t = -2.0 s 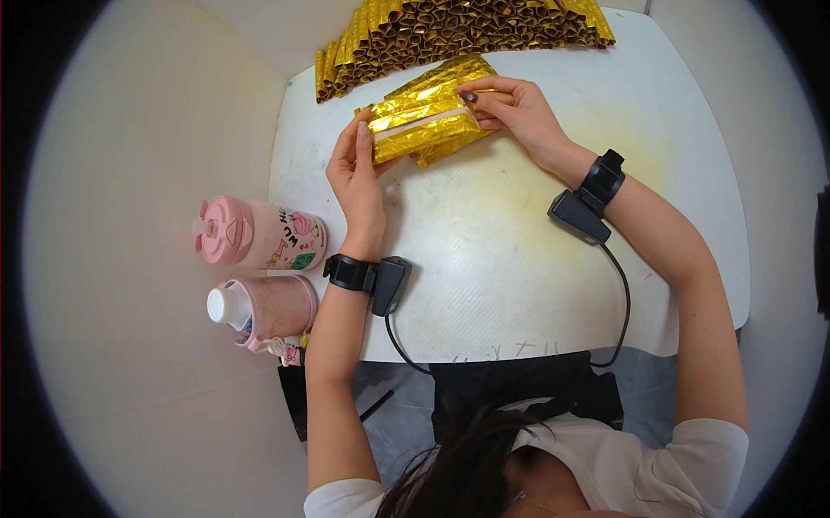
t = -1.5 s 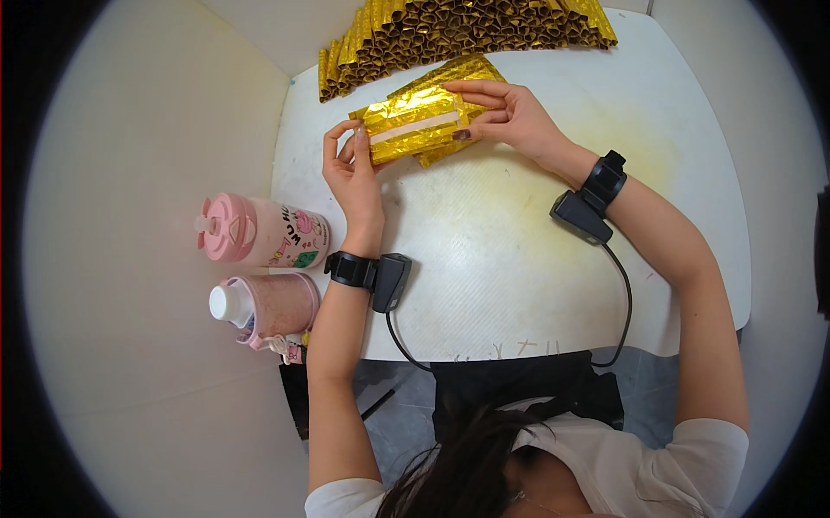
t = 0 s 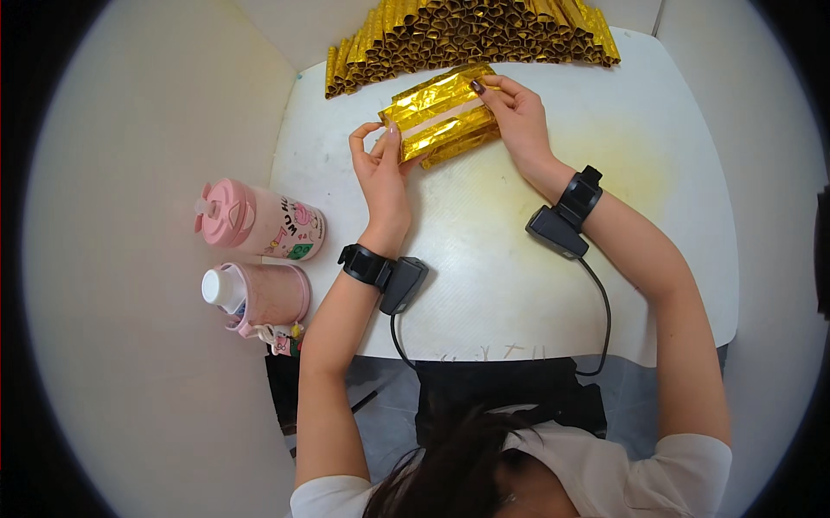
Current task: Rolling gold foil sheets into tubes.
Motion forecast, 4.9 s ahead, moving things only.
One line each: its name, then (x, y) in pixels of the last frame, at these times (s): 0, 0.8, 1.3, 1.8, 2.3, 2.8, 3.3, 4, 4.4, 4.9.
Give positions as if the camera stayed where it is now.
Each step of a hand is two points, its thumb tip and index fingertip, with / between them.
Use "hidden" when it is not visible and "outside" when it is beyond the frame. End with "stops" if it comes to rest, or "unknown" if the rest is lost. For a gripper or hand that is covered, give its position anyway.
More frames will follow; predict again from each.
gold foil sheet: (441, 117) (440, 131) (438, 136) (444, 150) (439, 143) (441, 148) (442, 152) (440, 184) (429, 174) (438, 172)
left hand: (393, 130)/(391, 123) (387, 135)/(393, 127) (385, 133)/(391, 120) (413, 160)/(425, 141) (434, 153)/(425, 131) (441, 171)/(435, 145) (436, 167)/(438, 133) (449, 180)/(461, 175) (437, 158)/(451, 152) (434, 149)/(455, 157)
right hand: (481, 90)/(475, 84) (492, 98)/(477, 94) (484, 114)/(468, 99) (487, 121)/(471, 114) (486, 116)/(473, 107) (484, 123)/(470, 116) (484, 124)/(469, 117) (476, 152)/(463, 153) (472, 142)/(456, 121) (475, 130)/(463, 124)

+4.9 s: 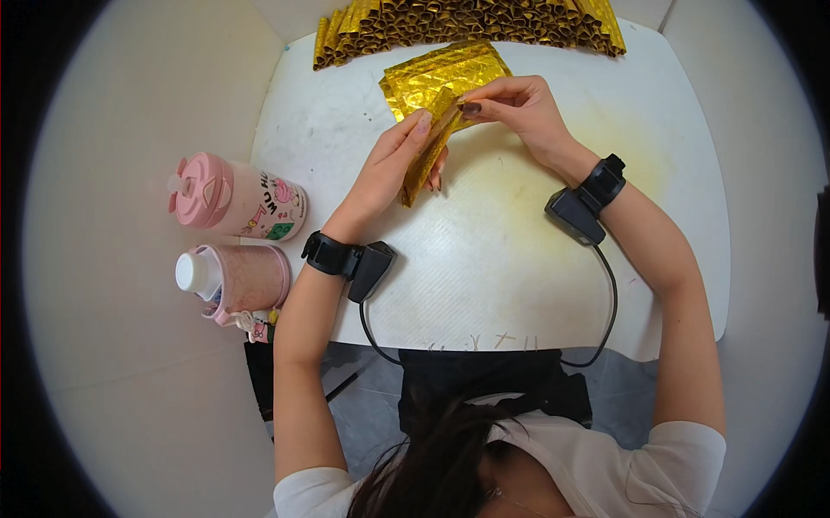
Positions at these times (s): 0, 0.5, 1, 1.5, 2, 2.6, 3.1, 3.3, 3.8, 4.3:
gold foil sheet: (432, 146) (433, 156) (431, 159) (435, 163) (438, 167) (439, 140) (441, 131) (444, 140) (449, 146) (457, 151)
left hand: (430, 120)/(451, 131) (428, 125)/(458, 126) (432, 121)/(456, 138) (441, 128)/(463, 125) (445, 130)/(460, 120) (445, 131)/(427, 90) (449, 135)/(443, 112) (434, 121)/(447, 112) (450, 135)/(470, 140) (456, 147)/(457, 131)
right hand: (474, 103)/(462, 96) (474, 102)/(464, 97) (471, 102)/(461, 101) (469, 103)/(460, 101) (464, 108)/(455, 102) (475, 91)/(467, 88) (488, 81)/(481, 79) (485, 82)/(476, 79) (478, 89)/(469, 86) (479, 90)/(473, 89)

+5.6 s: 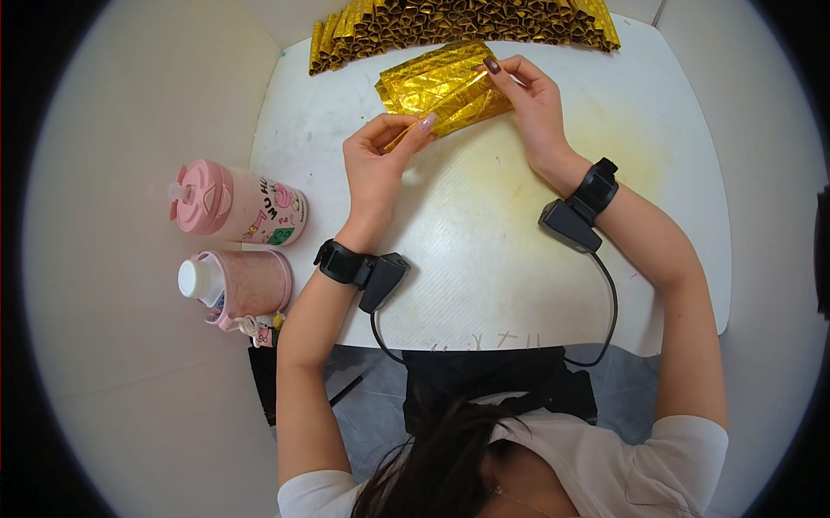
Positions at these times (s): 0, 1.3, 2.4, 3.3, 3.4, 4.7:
gold foil sheet: (442, 110) (399, 110) (423, 122) (435, 128) (435, 128) (431, 167)
left hand: (429, 125)/(424, 119) (368, 105)/(372, 91) (406, 113)/(441, 154) (439, 131)/(459, 138) (436, 131)/(459, 143) (399, 121)/(451, 177)
right hand: (491, 70)/(486, 73) (463, 101)/(457, 100) (461, 97)/(448, 72) (457, 106)/(461, 94) (457, 106)/(460, 94) (460, 110)/(451, 100)

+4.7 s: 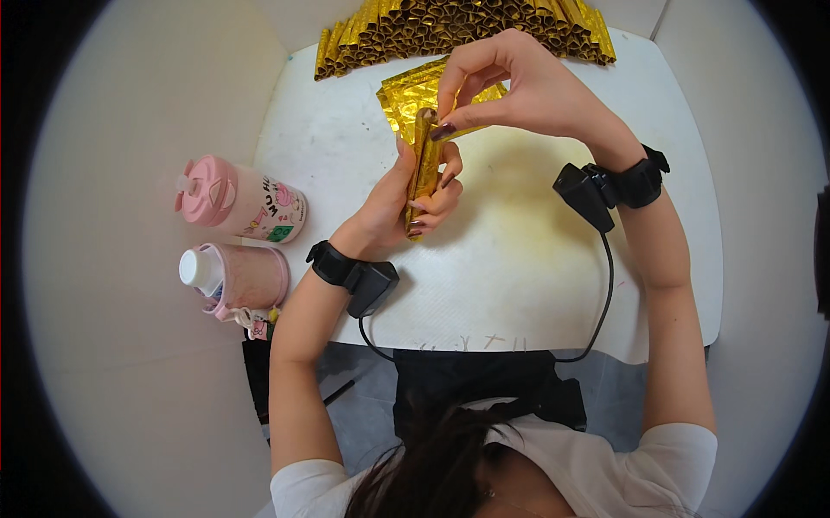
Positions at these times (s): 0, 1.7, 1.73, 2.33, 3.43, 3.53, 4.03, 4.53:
gold foil sheet: (423, 172) (432, 171) (432, 171) (434, 171) (437, 174) (436, 175) (431, 202) (436, 195)
left hand: (395, 128)/(441, 183) (423, 149)/(460, 169) (423, 150)/(461, 171) (425, 150)/(460, 172) (433, 151)/(458, 182) (429, 153)/(459, 184) (439, 165)/(451, 220) (449, 164)/(462, 210)
right hand: (451, 121)/(444, 111) (461, 130)/(439, 124) (461, 132)/(440, 126) (462, 139)/(442, 133) (471, 142)/(462, 135) (470, 137)/(459, 138) (473, 169)/(459, 168) (475, 162)/(471, 152)

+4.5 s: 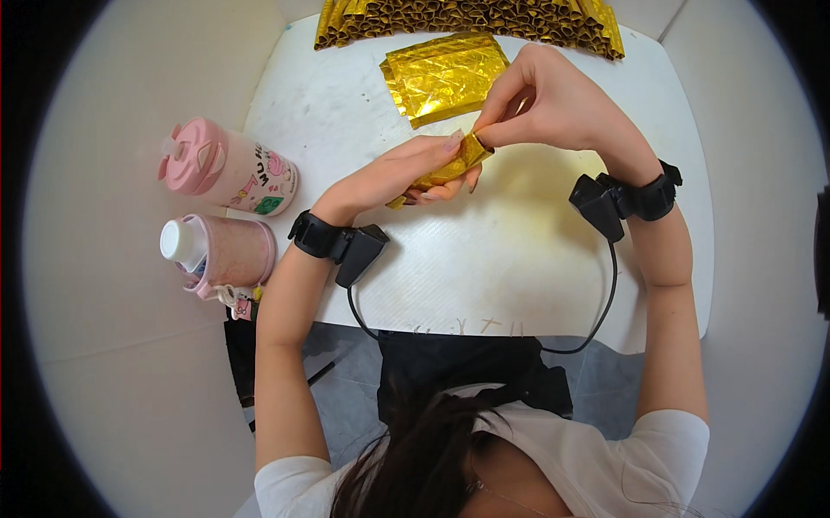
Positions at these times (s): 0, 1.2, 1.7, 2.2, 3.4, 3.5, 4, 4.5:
gold foil sheet: (444, 168) (441, 101) (422, 83) (414, 84) (427, 174) (427, 174) (433, 167) (437, 165)
left hand: (461, 136)/(469, 187) (421, 96)/(434, 98) (410, 93)/(407, 78) (418, 102)/(402, 71) (412, 115)/(454, 148) (413, 114)/(458, 153) (431, 113)/(466, 152) (440, 116)/(487, 156)
right hand: (488, 136)/(483, 126) (504, 82)/(486, 71) (502, 57)/(499, 37) (486, 51)/(482, 54) (459, 124)/(433, 93) (464, 132)/(445, 89) (470, 138)/(469, 116) (471, 136)/(474, 109)

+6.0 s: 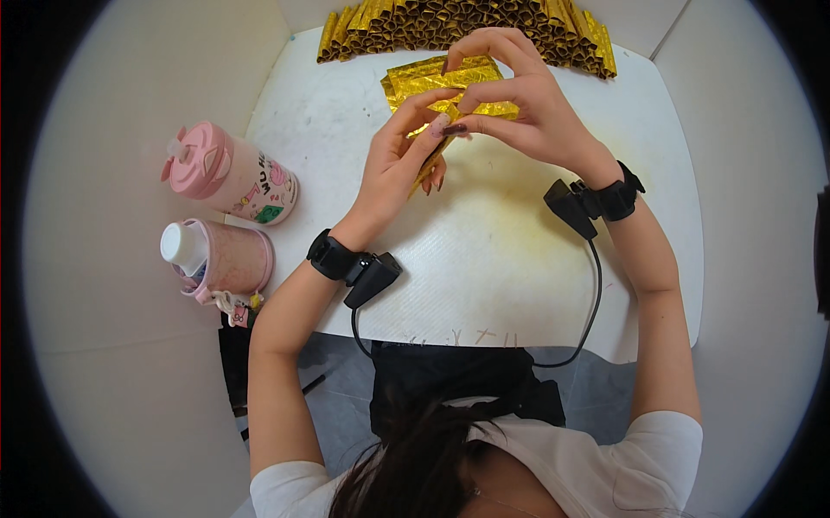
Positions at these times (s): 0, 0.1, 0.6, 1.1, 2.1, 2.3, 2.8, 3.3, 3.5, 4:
gold foil sheet: (434, 153) (434, 149) (423, 122) (430, 123) (426, 122) (430, 119) (418, 103) (434, 93) (442, 93) (434, 105)
left hand: (436, 118)/(455, 100) (440, 124)/(448, 94) (431, 128)/(428, 100) (427, 128)/(432, 108) (423, 132)/(426, 115) (426, 133)/(428, 116) (413, 114)/(406, 95) (403, 112)/(399, 92) (405, 112)/(404, 93) (410, 119)/(411, 101)
right hand: (462, 126)/(469, 114) (463, 119)/(472, 111) (474, 90)/(480, 83) (474, 110)/(457, 94) (481, 95)/(483, 86) (488, 89)/(487, 79) (483, 79)/(483, 74) (493, 73)/(497, 59) (485, 88)/(495, 62) (493, 93)/(486, 81)

